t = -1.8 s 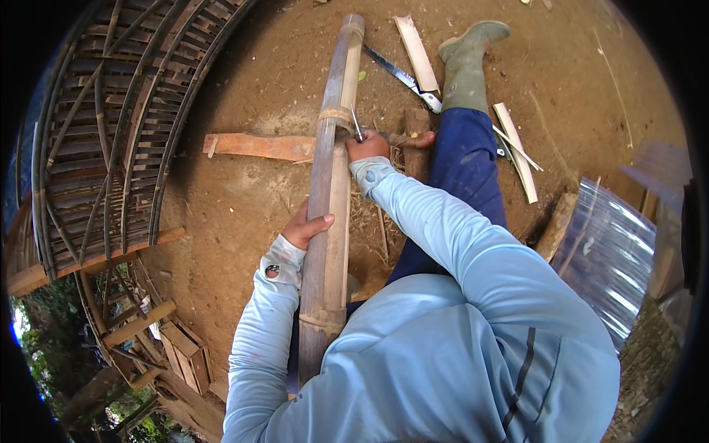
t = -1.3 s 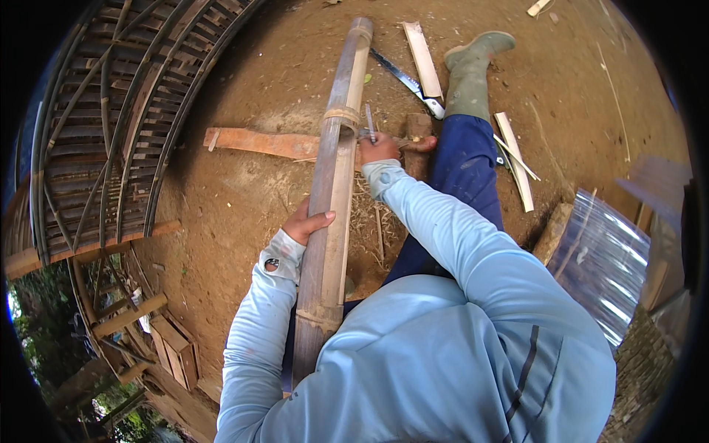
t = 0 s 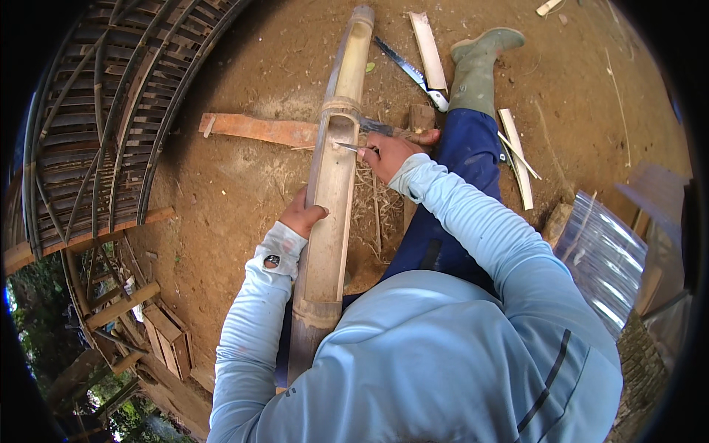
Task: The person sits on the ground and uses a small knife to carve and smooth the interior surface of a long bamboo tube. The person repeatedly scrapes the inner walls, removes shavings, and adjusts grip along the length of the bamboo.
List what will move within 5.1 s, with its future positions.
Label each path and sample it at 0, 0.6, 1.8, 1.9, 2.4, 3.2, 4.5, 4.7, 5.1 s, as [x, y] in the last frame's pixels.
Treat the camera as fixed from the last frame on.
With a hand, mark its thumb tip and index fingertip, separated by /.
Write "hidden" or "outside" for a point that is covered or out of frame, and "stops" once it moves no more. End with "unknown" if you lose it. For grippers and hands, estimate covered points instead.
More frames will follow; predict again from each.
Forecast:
small carving knife: [356, 148] [363, 138] [361, 132] [357, 141] [358, 145] [356, 136] [353, 137] [357, 128] [351, 149]
right hand: [364, 155]/[369, 150] [367, 142]/[375, 142] [366, 138]/[372, 134] [366, 139]/[374, 136] [366, 148]/[372, 145] [364, 142]/[372, 141] [363, 138]/[372, 136] [364, 133]/[373, 134] [360, 152]/[370, 150]

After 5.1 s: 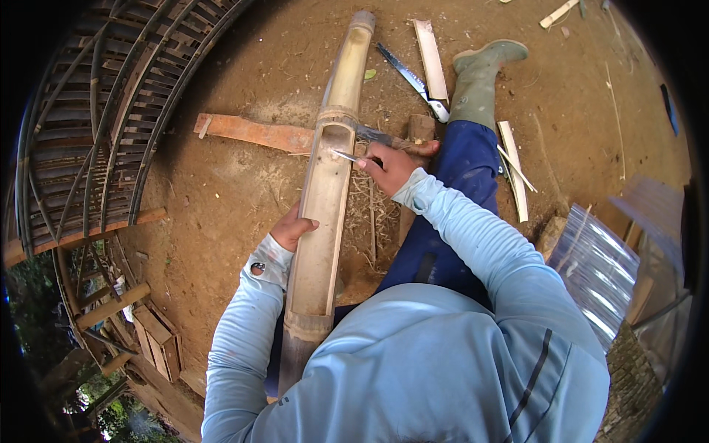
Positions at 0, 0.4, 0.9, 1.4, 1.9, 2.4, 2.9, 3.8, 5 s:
long bamboo tube with cut openings: [327, 192] [326, 191] [326, 191] [327, 191] [326, 189] [335, 188] [334, 204] stops
small carving knife: [351, 158] [349, 157] [350, 148] [353, 136] [393, 127] [389, 147] [384, 141] [372, 136] [368, 163]
left hand: [314, 225]/[322, 193] [313, 226]/[322, 196] [313, 226]/[321, 194] [314, 225]/[322, 195] [315, 220]/[322, 195] [327, 212]/[327, 193] [326, 210]/[342, 204] [351, 223]/[316, 201] [347, 226]/[312, 203]
right hand: [360, 162]/[370, 160] [361, 157]/[369, 155] [361, 150]/[371, 149] [362, 140]/[371, 139] [380, 132]/[382, 142] [386, 150]/[384, 154] [387, 145]/[388, 145] [372, 135]/[383, 137] [367, 162]/[381, 163]

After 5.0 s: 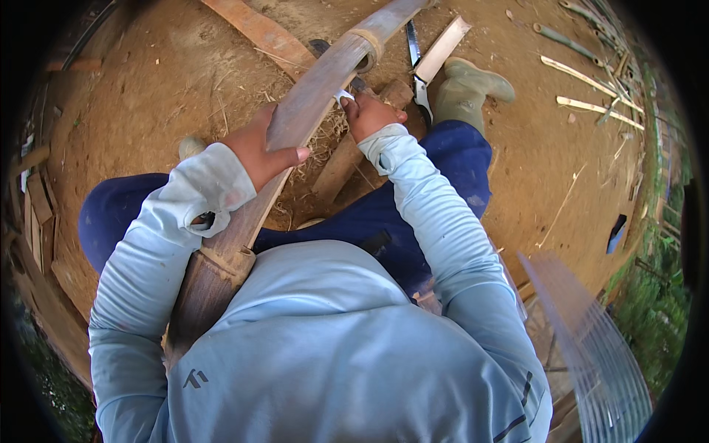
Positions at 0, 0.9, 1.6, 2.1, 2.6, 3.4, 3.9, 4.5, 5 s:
long bamboo tube with cut openings: [302, 116] [301, 117] [295, 121] [290, 127] [301, 105] [290, 110] [287, 102] [284, 105] [291, 103]
small carving knife: [346, 99] [338, 105] [328, 128] [315, 143] [333, 113] [356, 120] [307, 142] [338, 132] [383, 85]
thin bent bamboo sliver: hidden hidden hidden hidden hidden [316, 86] [295, 106] [336, 123] [391, 120]
left hand: [306, 151]/[272, 107] [300, 150]/[270, 105] [296, 158]/[268, 109] [298, 150]/[277, 111] [328, 90]/[315, 70] [315, 81]/[315, 76] [296, 74]/[308, 77] [299, 73]/[310, 83] [310, 93]/[305, 88]
right hand: [348, 97]/[357, 105] [340, 107]/[348, 116] [328, 132]/[340, 142] [321, 145]/[330, 157] [338, 116]/[344, 128] [349, 135]/[346, 141] [328, 142]/[299, 113] [348, 126]/[344, 114] [389, 87]/[389, 92]

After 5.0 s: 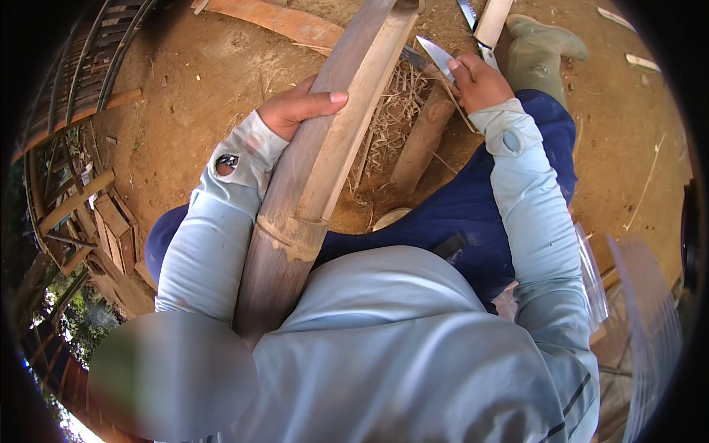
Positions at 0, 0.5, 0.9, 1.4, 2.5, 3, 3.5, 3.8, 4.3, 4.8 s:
long bamboo tube with cut openings: [337, 106] [341, 106] [340, 104] [347, 101] [344, 101] [349, 98] [344, 95] stops
small carving knife: [442, 61] [420, 32] [405, 42] [415, 37] [405, 49] [412, 43] [393, 62] [392, 65] [393, 67] [382, 76]
left hand: [349, 96]/[351, 83] [365, 103]/[349, 77] [366, 104]/[346, 74] [371, 107]/[344, 72] [372, 110]/[346, 70] [371, 110]/[346, 70] [368, 109]/[346, 68] [369, 109]/[347, 68] [364, 104]/[345, 70] [367, 102]/[351, 68]
right hand: [449, 63]/[452, 68] [428, 30]/[438, 38] [414, 35]/[424, 43] [418, 37]/[427, 46] [407, 44]/[414, 52] [406, 42]/[414, 51] [400, 53]/[407, 60] [401, 59]/[407, 63] [391, 72]/[401, 78] [386, 72]/[395, 78]

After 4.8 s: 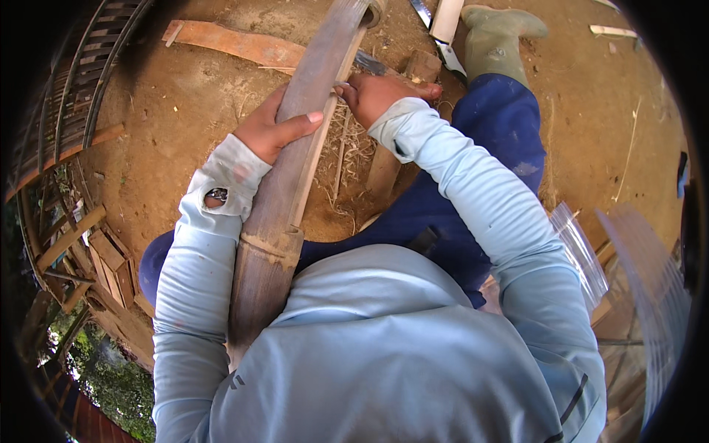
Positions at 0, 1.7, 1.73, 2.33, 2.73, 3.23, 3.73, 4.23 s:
small carving knife: [343, 87] [337, 132] [336, 132] [351, 100] [336, 126] [332, 150] [341, 129] [319, 184]
right hand: [345, 83]/[356, 87] [341, 131]/[353, 135] [341, 131]/[352, 135] [361, 101]/[371, 102] [340, 129]/[353, 131] [340, 153]/[354, 158] [349, 134]/[361, 137] [326, 186]/[344, 188]

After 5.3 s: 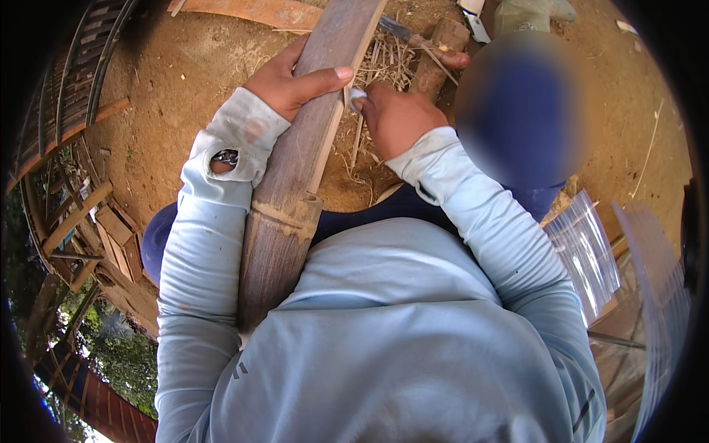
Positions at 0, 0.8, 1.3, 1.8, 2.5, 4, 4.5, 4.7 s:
long bamboo tube with cut openings: [322, 78] [322, 74] [320, 78] [323, 76] [322, 77] [325, 88] [334, 85] [333, 87]
small carving knife: [357, 99] [377, 58] [369, 86] [365, 90] [340, 147] [401, 97] [418, 27] [418, 3]
left hand: [353, 77]/[332, 41] [352, 76]/[332, 39] [350, 74]/[330, 41] [350, 74]/[330, 43] [351, 77]/[331, 40] [302, 66]/[335, 72] [351, 75]/[345, 58] [354, 88]/[338, 53]
right hand: [363, 103]/[378, 107] [387, 59]/[400, 62] [382, 91]/[392, 96] [378, 94]/[390, 99] [355, 154]/[370, 152] [405, 109]/[405, 108] [426, 31]/[429, 35] [423, 4]/[427, 9]

